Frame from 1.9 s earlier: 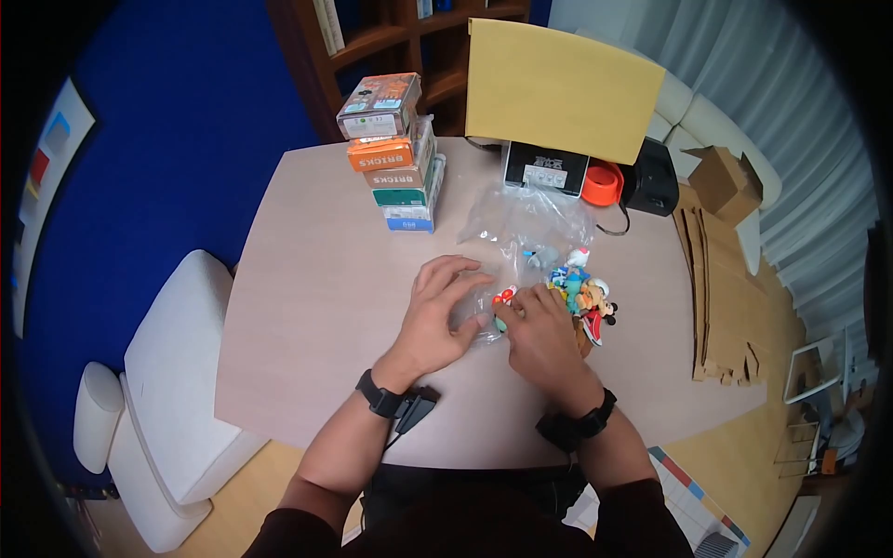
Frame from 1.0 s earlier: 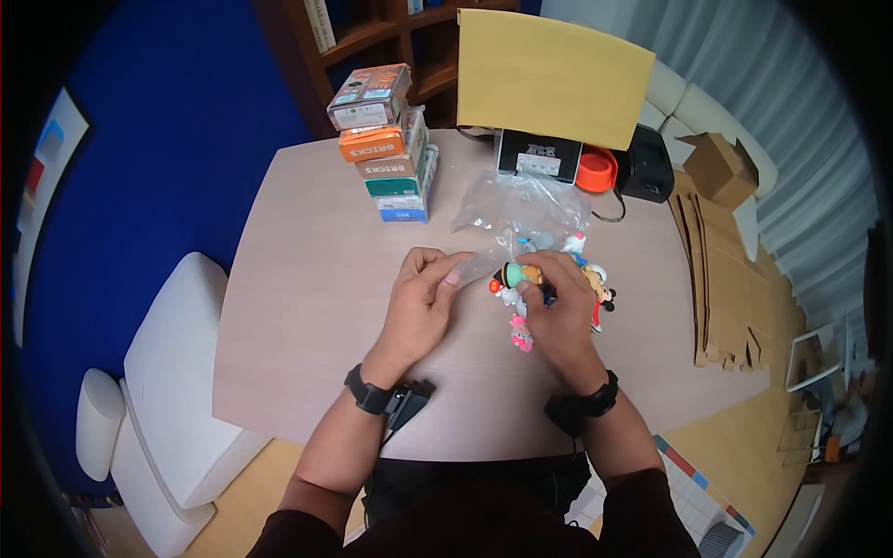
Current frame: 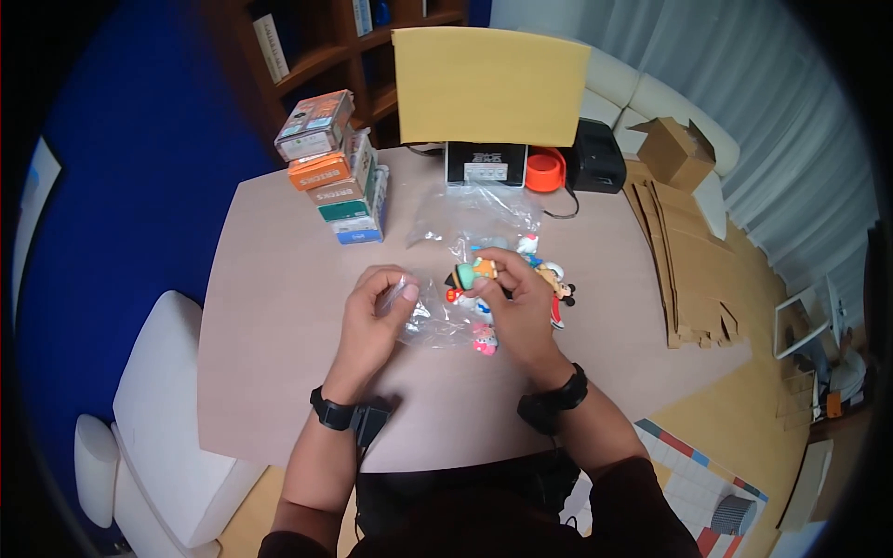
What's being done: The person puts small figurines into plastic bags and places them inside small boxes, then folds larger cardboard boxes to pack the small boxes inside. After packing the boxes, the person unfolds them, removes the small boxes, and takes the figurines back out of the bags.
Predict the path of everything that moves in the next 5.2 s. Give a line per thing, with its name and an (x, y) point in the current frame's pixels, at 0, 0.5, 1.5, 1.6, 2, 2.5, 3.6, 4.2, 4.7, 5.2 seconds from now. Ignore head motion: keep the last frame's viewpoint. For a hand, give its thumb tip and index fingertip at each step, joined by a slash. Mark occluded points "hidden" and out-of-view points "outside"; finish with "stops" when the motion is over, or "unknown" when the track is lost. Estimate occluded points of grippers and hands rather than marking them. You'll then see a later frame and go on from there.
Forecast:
green and orange figurine with black hat: (472, 273) (474, 273) (457, 298) (454, 299) (441, 324) (459, 290) (429, 292) (447, 300) (439, 299) (454, 305)
small clear plastic bag: (434, 314) (443, 356) (449, 370) (447, 370) (453, 356) (465, 324) (435, 329) (434, 343) (430, 346) (439, 345)
white and blue figurine: (481, 306) (481, 306) hidden hidden hidden hidden (485, 284) (479, 281) (486, 304) (488, 312)
left hand: (417, 293)/(414, 282) (445, 338)/(441, 329) (452, 332)/(459, 321) (452, 334)/(459, 322) (440, 316)/(446, 306) (443, 306)/(448, 279) (425, 298)/(436, 262) (446, 309)/(453, 288) stops
right hand: (477, 282)/(477, 257) (484, 275)/(481, 251) (464, 302)/(458, 281) (463, 303)/(457, 285) (451, 325)/(442, 304) (471, 291)/(470, 274) (481, 294)/(480, 282) (480, 281)/(477, 264) (455, 306)/(460, 293) (465, 298)/(464, 288)

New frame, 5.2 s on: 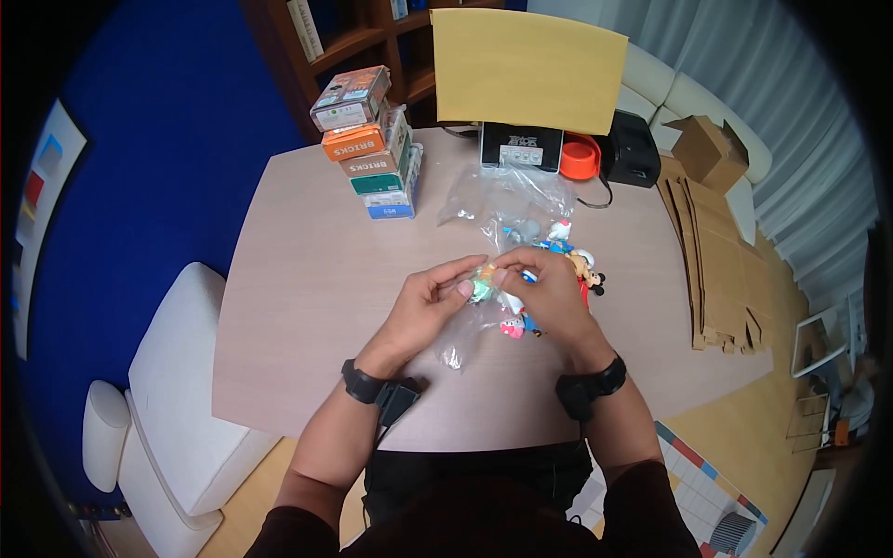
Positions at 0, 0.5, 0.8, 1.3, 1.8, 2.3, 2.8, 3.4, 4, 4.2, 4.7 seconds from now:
green and orange figurine with black hat: (483, 283) (486, 282) (492, 275) (472, 290) (474, 294) (473, 323) (466, 324) (458, 316) (458, 317) (444, 309) (442, 307)
small clear plastic bag: (465, 324) (471, 321) (473, 315) (469, 314) (461, 313) (488, 297) (483, 296) (465, 290) (465, 296) (456, 286) (447, 275)
white and blue figurine: (518, 293) (521, 290) (524, 290) (522, 296) (523, 296) (538, 284) (525, 270) (503, 278) (475, 294) (463, 287) (453, 282)
pink and white figurine: (512, 325) (512, 325) (512, 325) (512, 325) (512, 325) (512, 325) (512, 325) (512, 325) (512, 325) (512, 325) (496, 312)
right hand: (495, 277)/(494, 267) (506, 272)/(507, 269) (514, 261)/(509, 269) (497, 280)/(501, 279) (500, 298)/(501, 296) (516, 265)/(515, 267) (517, 259)/(513, 253) (512, 275)/(501, 260) (496, 286)/(492, 270) (497, 284)/(497, 262) (511, 321)/(501, 303)

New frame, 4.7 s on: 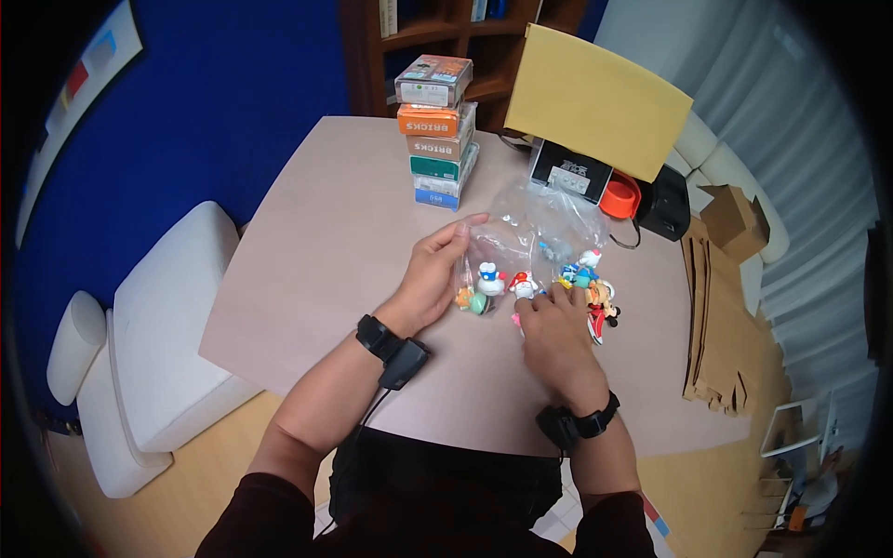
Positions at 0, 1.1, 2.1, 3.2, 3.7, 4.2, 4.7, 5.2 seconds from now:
green and orange figurine with black hat: (473, 300) (470, 346) (470, 348) (471, 334) (491, 342) (495, 326) (490, 311) (485, 295)
small clear plastic bag: (486, 271) (500, 320) (495, 330) (488, 309) (507, 315) (511, 303) (505, 290) (506, 288)
white and blue figurine: (490, 279) (498, 331) (498, 334) (493, 322) (514, 327) (519, 314) (515, 308) (511, 301)
pink and white figurine: (518, 318) (543, 278) (520, 287) (489, 299) (503, 290) (510, 286) (501, 283) (523, 271)
left hand: (463, 225)/(487, 218) (507, 304)/(517, 281) (504, 285)/(519, 289) (488, 269)/(501, 260) (505, 298)/(517, 283) (511, 306)/(514, 278) (497, 300)/(504, 273) (481, 122)/(479, 89)
right hand: (532, 330)/(527, 311) (545, 280)/(548, 265) (526, 288)/(528, 273) (513, 303)/(515, 274) (544, 286)/(532, 268) (544, 286)/(533, 269) (499, 303)/(510, 268) (521, 277)/(506, 272)

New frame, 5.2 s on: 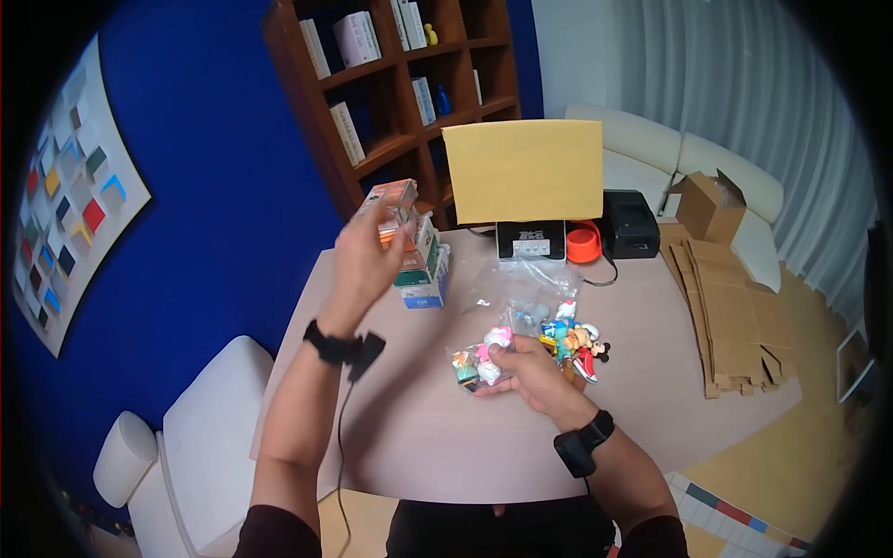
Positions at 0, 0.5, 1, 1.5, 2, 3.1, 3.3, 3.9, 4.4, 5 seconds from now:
green and orange figurine with black hat: (465, 368) (461, 380) (463, 371) (511, 319) (499, 337) hidden hidden hidden hidden hidden
small clear plastic bag: (481, 359) (475, 370) (480, 362) (529, 312) (515, 324) (495, 338) hidden hidden hidden hidden
white and blue figurine: (488, 368) (483, 378) (487, 372) (533, 323) hidden hidden hidden hidden hidden hidden
pink and white figurine: (497, 340) (484, 348) (489, 343) (545, 295) (520, 315) (494, 336) hidden hidden hidden hidden
small orange and gray bricks box: (392, 199) (392, 196) (357, 194) (458, 331) (471, 357) (462, 360) (462, 364) (457, 356) (459, 361) (463, 362)
left hand: (415, 234)/(407, 208) (409, 213)/(378, 186) (359, 209)/(344, 192) (420, 327)/(447, 320) (437, 342)/(450, 337) (439, 346)/(446, 330) (438, 347)/(448, 330) (414, 332)/(439, 330) (420, 335)/(443, 335) (423, 338)/(443, 336)
right hand: (488, 346)/(480, 345) (477, 357)/(470, 356) (480, 354)/(475, 351) (535, 307)/(536, 291) (512, 332)/(512, 314) (501, 344)/(503, 322) (494, 354)/(490, 330) (527, 326)/(524, 307) (486, 350)/(488, 338) (490, 355)/(487, 327)

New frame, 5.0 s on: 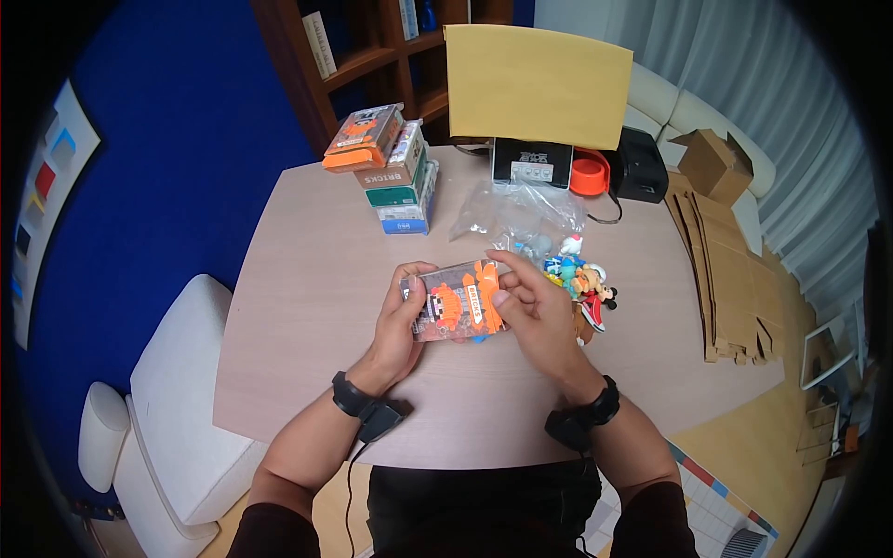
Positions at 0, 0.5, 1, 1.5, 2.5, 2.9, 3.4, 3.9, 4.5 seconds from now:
small orange and gray bricks box: (458, 301) (455, 297) (479, 295) (452, 287) (476, 302) (479, 305) stops
left hand: (414, 273)/(436, 270) (434, 285)/(435, 264) (480, 352)/(470, 266) (451, 308)/(428, 262) (457, 325)/(459, 274) (458, 323)/(466, 269) (451, 320)/(469, 266) (450, 323)/(467, 268) (470, 357)/(481, 277)
right hand: (496, 296)/(493, 261) (475, 301)/(493, 245) (507, 273)/(501, 249) (501, 273)/(505, 233) (522, 257)/(489, 271) (524, 256)/(488, 278) (521, 258)/(490, 279) (524, 256)/(494, 277) (523, 259)/(497, 258)

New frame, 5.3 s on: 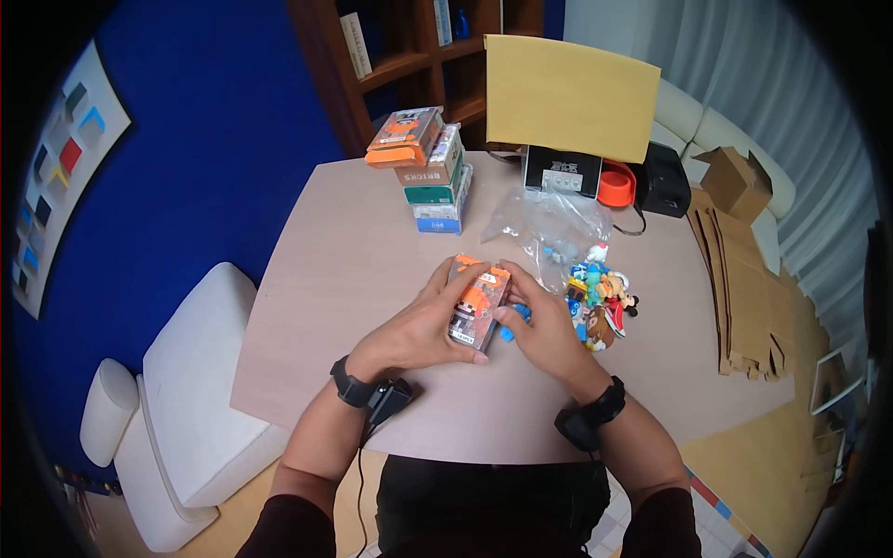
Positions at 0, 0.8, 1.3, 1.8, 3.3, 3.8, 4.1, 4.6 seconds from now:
small orange and gray bricks box: (477, 303) (423, 275) stops
blue figurine: (513, 324) (513, 324) (513, 324) hidden (550, 272) (545, 283) (526, 304) (507, 320)
small clear plastic bag: (547, 259) (547, 259) (561, 241) (473, 282) (497, 322) (507, 335) (500, 341) (501, 350)
left hand: (481, 363)/(487, 264) (434, 319)/(431, 247) (498, 321)/(510, 299) (472, 287)/(491, 287) (479, 302)/(474, 266) (498, 323)/(499, 292) (501, 325)/(501, 292) (496, 310)/(512, 306)
right hand: (497, 310)/(505, 262) (542, 283)/(548, 265) (581, 266)/(578, 255) (501, 331)/(500, 323) (537, 287)/(537, 254) (543, 295)/(534, 271) (529, 313)/(517, 285) (514, 317)/(514, 301)

